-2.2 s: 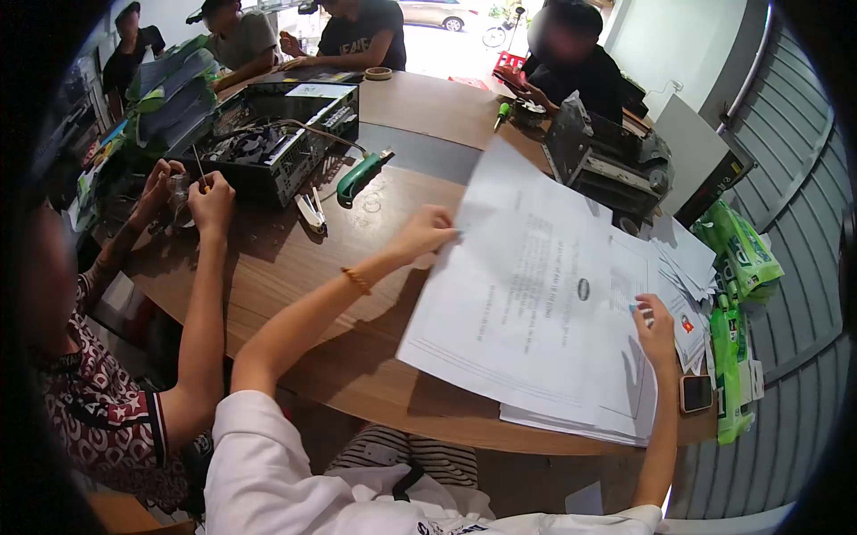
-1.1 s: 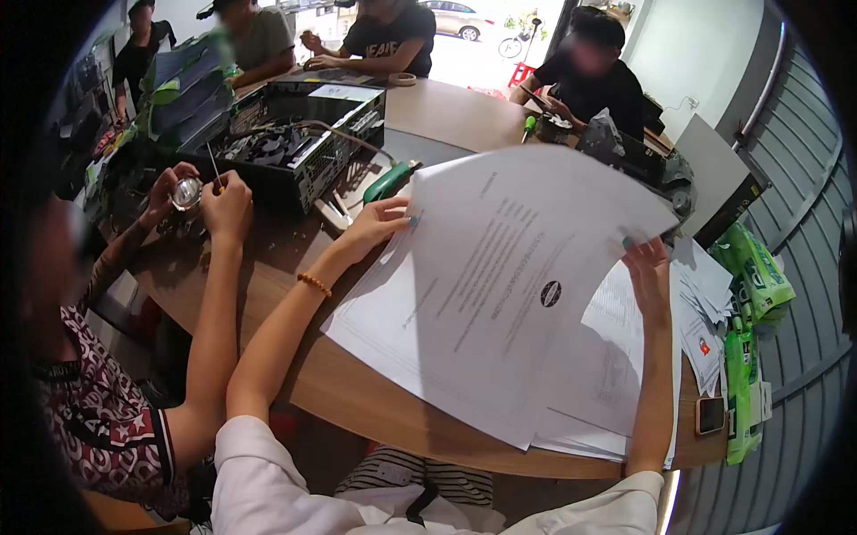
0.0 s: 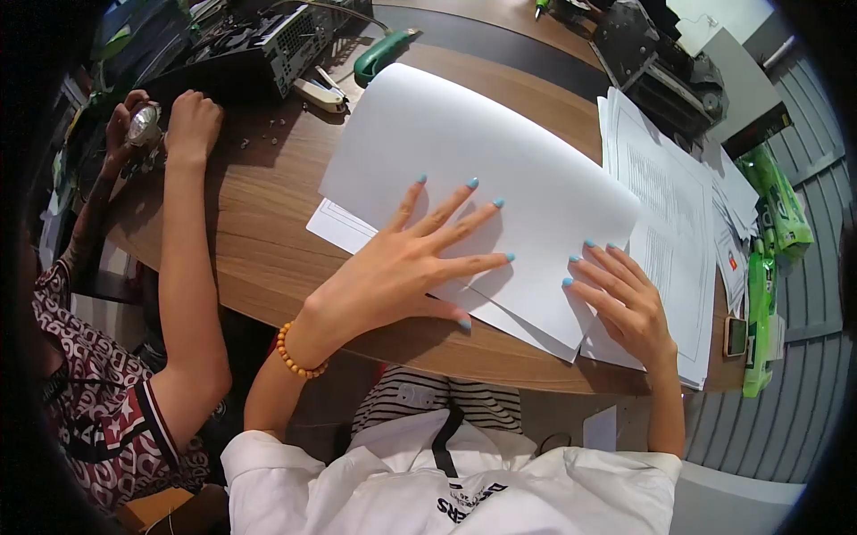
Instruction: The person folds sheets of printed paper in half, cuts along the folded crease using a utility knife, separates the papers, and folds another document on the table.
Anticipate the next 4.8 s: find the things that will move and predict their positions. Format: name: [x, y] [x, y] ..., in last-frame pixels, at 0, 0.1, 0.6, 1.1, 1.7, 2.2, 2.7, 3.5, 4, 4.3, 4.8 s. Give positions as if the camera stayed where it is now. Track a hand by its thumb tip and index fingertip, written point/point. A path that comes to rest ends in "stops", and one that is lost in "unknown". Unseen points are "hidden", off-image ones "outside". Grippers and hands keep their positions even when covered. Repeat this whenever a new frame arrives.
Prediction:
left hand: [455, 326]/[512, 267] [451, 318]/[501, 268] [449, 309]/[480, 282] [450, 310]/[477, 284] [450, 308]/[479, 285] [454, 309]/[473, 280] [450, 309]/[480, 284] [448, 306]/[476, 284] [453, 309]/[484, 285] [449, 307]/[480, 281] [445, 302]/[481, 280]
right hand: [589, 299]/[573, 288] [585, 301]/[571, 291] [575, 313]/[564, 301] [575, 317]/[561, 303] [575, 317]/[562, 302] [575, 318]/[567, 303] [577, 318]/[567, 304] [491, 220]/[483, 171] [498, 164]/[491, 134] [447, 125]/[448, 102] [393, 107]/[403, 81]

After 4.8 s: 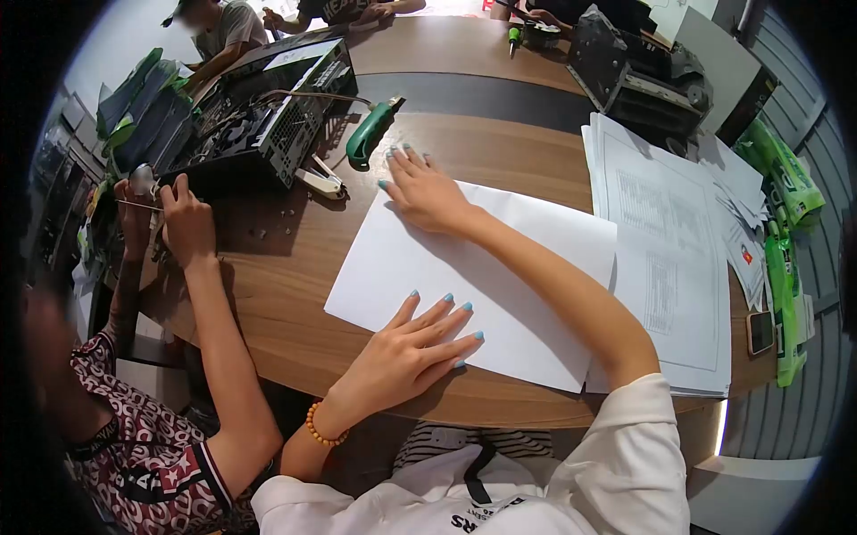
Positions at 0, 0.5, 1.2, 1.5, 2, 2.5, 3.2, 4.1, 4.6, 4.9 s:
large white printed paper sheet: [475, 278] [477, 274] [535, 255] [507, 269] [542, 281] [579, 260] [518, 261] [422, 313] [433, 329] [449, 337]
green utility knife: [371, 131] [371, 131] [371, 131] [371, 131] [371, 131] [371, 131] [376, 120] [555, 179] [629, 354] [627, 396]
left hand: [452, 360]/[480, 338] [454, 360]/[480, 339] [525, 166]/[511, 157] [506, 171]/[455, 174] [560, 193]/[540, 188] [438, 197]/[466, 174] [447, 199]/[455, 189] [383, 204]/[387, 168] [464, 295]/[437, 234] [519, 363]/[488, 283]
right hand: [386, 186]/[392, 157] [495, 147]/[486, 130] [559, 176]/[564, 163] [643, 195]/[638, 190] [618, 228]/[608, 208] [660, 208]/[658, 206] [344, 143]/[356, 125] [590, 225]/[587, 171] [650, 380]/[653, 349] [647, 412]/[649, 383]

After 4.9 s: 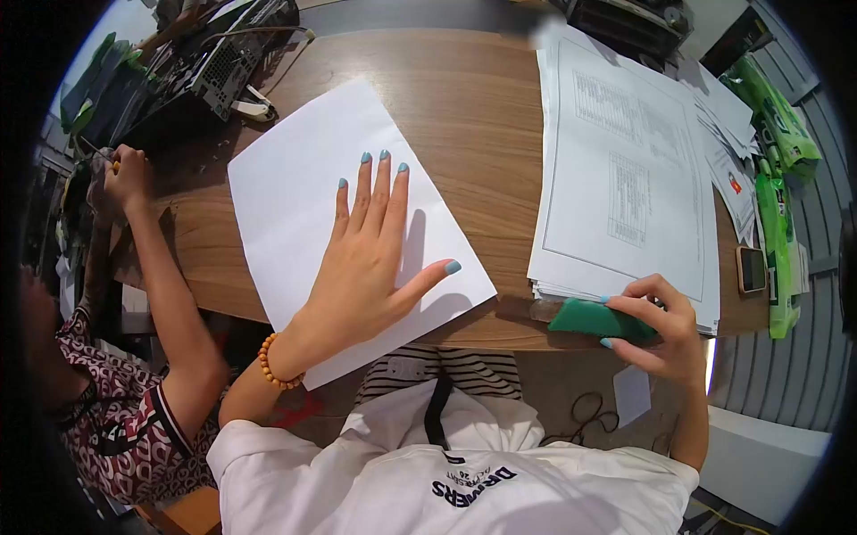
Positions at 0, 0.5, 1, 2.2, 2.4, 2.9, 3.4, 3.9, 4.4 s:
large white printed paper sheet: [356, 235] [359, 226] [354, 221] hidden hidden [346, 218] stops
green utility knife: [592, 318] [567, 313] [555, 314] [549, 295] [561, 286] [547, 265] [541, 256] [527, 235] [545, 233]
left hand: [444, 267]/[399, 173] [434, 284]/[395, 200] [441, 290]/[393, 210] unknown
right hand: [616, 339]/[616, 301] [594, 337]/[591, 298] [584, 339]/[582, 302] [583, 322]/[578, 277] [592, 314]/[589, 267] [578, 291]/[570, 247] [575, 280]/[565, 239] [562, 257]/[548, 215] [578, 258]/[568, 215]

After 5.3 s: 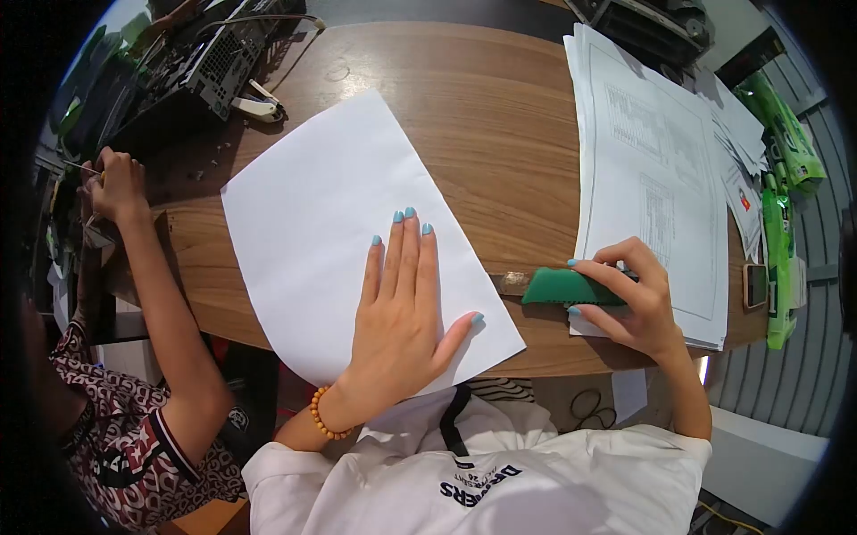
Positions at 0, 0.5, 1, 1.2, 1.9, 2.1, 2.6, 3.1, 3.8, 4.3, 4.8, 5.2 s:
large white printed paper sheet: [366, 254] [364, 251] [362, 248] [361, 248] [356, 250] [354, 250] [350, 251] [346, 255] [341, 260] [337, 256] [334, 252] [333, 251]
green utility knife: [565, 286] [547, 270] [539, 247] [538, 246] [537, 239] [533, 238] [536, 226] [519, 210] [505, 207] [505, 203] [488, 179] [481, 168]
right hand: [580, 306]/[581, 265] [570, 292]/[568, 251] [562, 267]/[556, 225] [560, 268]/[555, 225] [565, 258]/[554, 218] [563, 258]/[553, 214] [561, 247]/[548, 205] [545, 232]/[531, 187] [531, 230]/[518, 185] [537, 223]/[521, 180] [514, 198]/[499, 156] [509, 188]/[494, 148]

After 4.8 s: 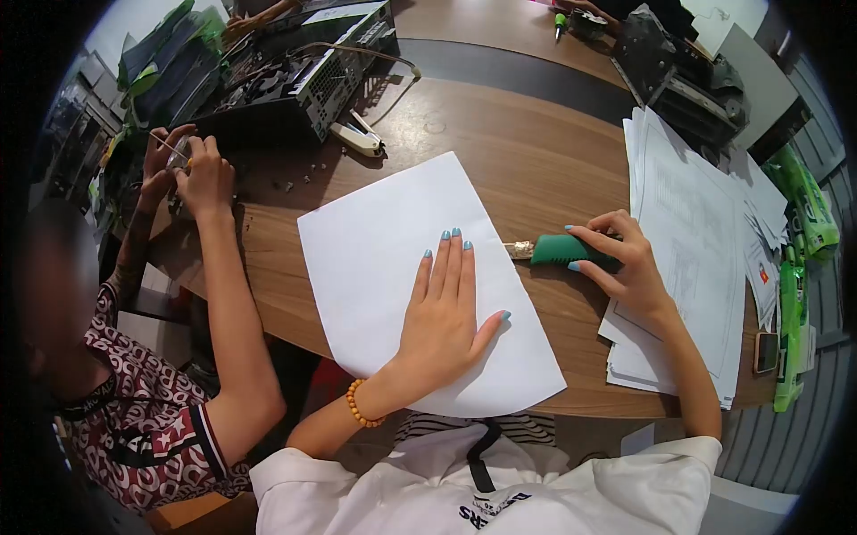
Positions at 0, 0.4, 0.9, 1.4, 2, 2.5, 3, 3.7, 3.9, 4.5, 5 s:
green utility knife: [562, 249] [558, 239] [551, 226] [536, 243] [533, 238] [537, 235] [518, 222] [490, 181] [474, 153] [524, 139] [524, 139]
left hand: [496, 315]/[465, 252] [499, 315]/[465, 251] [496, 317]/[463, 253] [476, 258]/[452, 204] [478, 259]/[451, 201] [477, 259]/[448, 200] [477, 259]/[448, 201] [479, 260]/[448, 201] [481, 261]/[449, 202] [460, 239]/[425, 187] [454, 233]/[400, 173]
right hand: [580, 267]/[574, 232] [576, 258]/[570, 224] [569, 246]/[563, 211] [555, 264]/[560, 234] [551, 258]/[558, 230] [550, 255]/[560, 228] [534, 242]/[543, 216] [505, 198]/[513, 176] [489, 170]/[499, 149] [479, 204]/[480, 189] [482, 224]/[476, 211]

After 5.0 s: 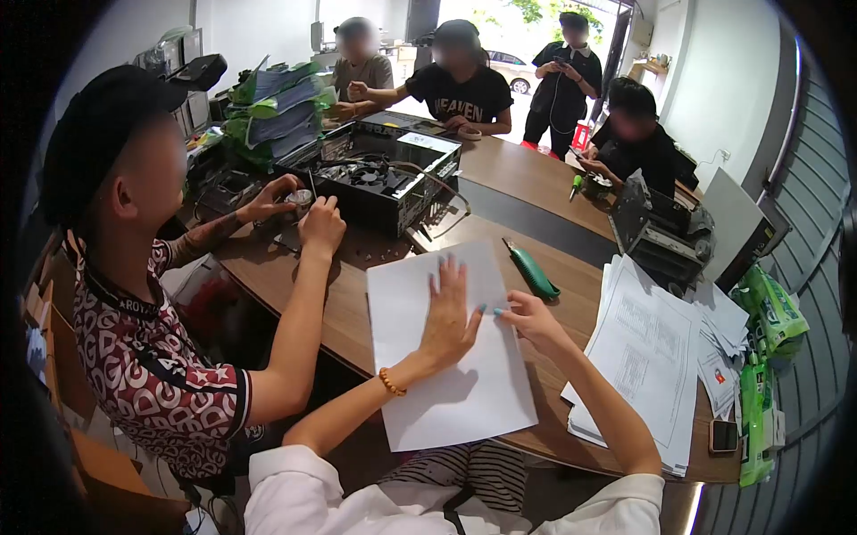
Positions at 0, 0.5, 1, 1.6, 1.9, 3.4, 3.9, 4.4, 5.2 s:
large white printed paper sheet: [449, 348] [541, 276] [540, 260] [573, 246] [543, 250] [501, 261] [524, 282] [526, 288] [528, 303]
left hand: [482, 312]/[462, 269] [500, 262]/[509, 261] [493, 259]/[503, 253] [451, 236]/[498, 243] [500, 264]/[506, 262] [482, 249]/[483, 248] [501, 272]/[514, 269] [506, 274]/[517, 273] [510, 287]/[519, 282]
right hand: [498, 313]/[495, 306] [597, 283]/[596, 277] [595, 272]/[596, 257] [613, 275]/[614, 266] [589, 285]/[588, 275] [557, 314]/[545, 291] [552, 288]/[551, 271] [567, 287]/[563, 280] [584, 261]/[572, 263]

